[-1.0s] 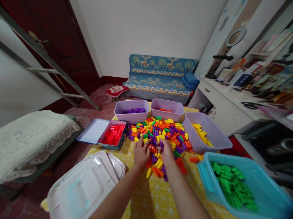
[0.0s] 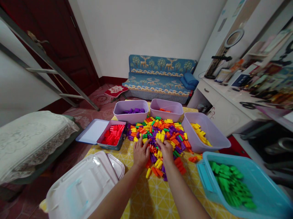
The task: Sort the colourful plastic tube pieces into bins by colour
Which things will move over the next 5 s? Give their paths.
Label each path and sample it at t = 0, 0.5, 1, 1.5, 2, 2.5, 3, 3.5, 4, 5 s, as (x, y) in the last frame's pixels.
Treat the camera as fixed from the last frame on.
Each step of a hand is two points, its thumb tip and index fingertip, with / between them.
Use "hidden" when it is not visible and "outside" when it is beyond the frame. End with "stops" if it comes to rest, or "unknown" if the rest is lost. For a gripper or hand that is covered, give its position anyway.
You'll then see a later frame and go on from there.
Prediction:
yellow tube pieces: (160, 137) (167, 135) (210, 142) hidden hidden hidden hidden hidden hidden hidden
green tube piece: hidden (163, 147) (163, 147) (162, 147) (191, 145) hidden hidden hidden hidden hidden
right hand: (157, 139)/(158, 142) (165, 137)/(164, 139) (188, 137)/(186, 135) (163, 150)/(163, 147) (187, 147)/(188, 147) (218, 157)/(212, 151) (179, 151)/(184, 147) (179, 149)/(179, 145) (157, 143)/(158, 134) (165, 146)/(165, 140)

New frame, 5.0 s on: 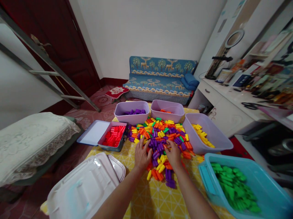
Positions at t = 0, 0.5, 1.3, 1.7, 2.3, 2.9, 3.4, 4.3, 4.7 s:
orange tube piece: hidden hidden hidden hidden (165, 149) (165, 147) (164, 145) (163, 149) (170, 111)
right hand: (167, 148)/(166, 141) (165, 149)/(165, 144) (166, 150)/(164, 145) (166, 150)/(164, 145) (165, 151)/(163, 146) (166, 151)/(162, 141) (166, 144)/(166, 143) (163, 147)/(163, 146) (170, 133)/(169, 131)

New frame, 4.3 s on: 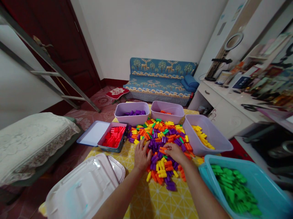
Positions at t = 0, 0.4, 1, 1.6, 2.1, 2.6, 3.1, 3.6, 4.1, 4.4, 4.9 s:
orange tube piece: (163, 150) (170, 112) hidden hidden hidden hidden hidden hidden hidden hidden hidden
yellow tube pieces: hidden (170, 147) (170, 147) (169, 148) (168, 148) (171, 150) (188, 146) (208, 141) hidden hidden hidden
right hand: (163, 149)/(163, 148) (169, 134)/(169, 132) (162, 153)/(162, 146) (171, 151)/(167, 143) (169, 149)/(167, 145) (170, 149)/(169, 148) unknown

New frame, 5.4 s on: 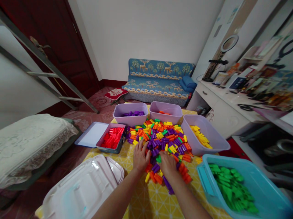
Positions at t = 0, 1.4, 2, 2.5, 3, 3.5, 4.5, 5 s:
left hand: (148, 150)/(149, 142) (148, 151)/(148, 142) (148, 151)/(149, 143) (148, 151)/(149, 144) (148, 150)/(149, 143) (148, 151)/(149, 143) (148, 151)/(150, 147) (157, 153)/(159, 145)
right hand: (161, 162)/(160, 155) (186, 158)/(182, 150) (163, 153)/(162, 150) (172, 172)/(179, 162) (165, 152)/(171, 144) (158, 157)/(156, 147) (159, 150)/(160, 140) (159, 150)/(161, 141)

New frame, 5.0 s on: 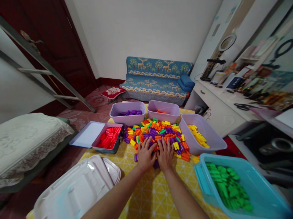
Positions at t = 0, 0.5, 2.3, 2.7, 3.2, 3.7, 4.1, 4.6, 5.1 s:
left hand: (154, 153)/(157, 145) (154, 151)/(156, 146) (159, 129)/(160, 127) (151, 133)/(153, 129) (140, 149)/(142, 140) (136, 153)/(136, 145) (145, 151)/(143, 142) stops

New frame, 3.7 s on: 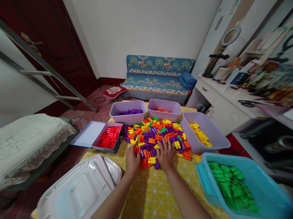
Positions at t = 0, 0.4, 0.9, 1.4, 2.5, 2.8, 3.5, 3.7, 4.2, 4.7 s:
orange tube piece: hidden hidden hidden (158, 138) (163, 111) hidden hidden hidden hidden hidden
green tube pieces: hidden hidden hidden hidden hidden hidden (170, 150) (170, 152) (165, 156) (165, 153)
left hand: (137, 152)/(136, 145) (145, 150)/(143, 141) stops
right hand: (158, 149)/(158, 141) (158, 149)/(158, 141) (158, 148)/(158, 141) (159, 148)/(158, 141) (161, 127)/(162, 123) (171, 147)/(170, 144) (171, 154)/(171, 147) (170, 154)/(171, 150) (166, 154)/(166, 156) (163, 151)/(165, 150)

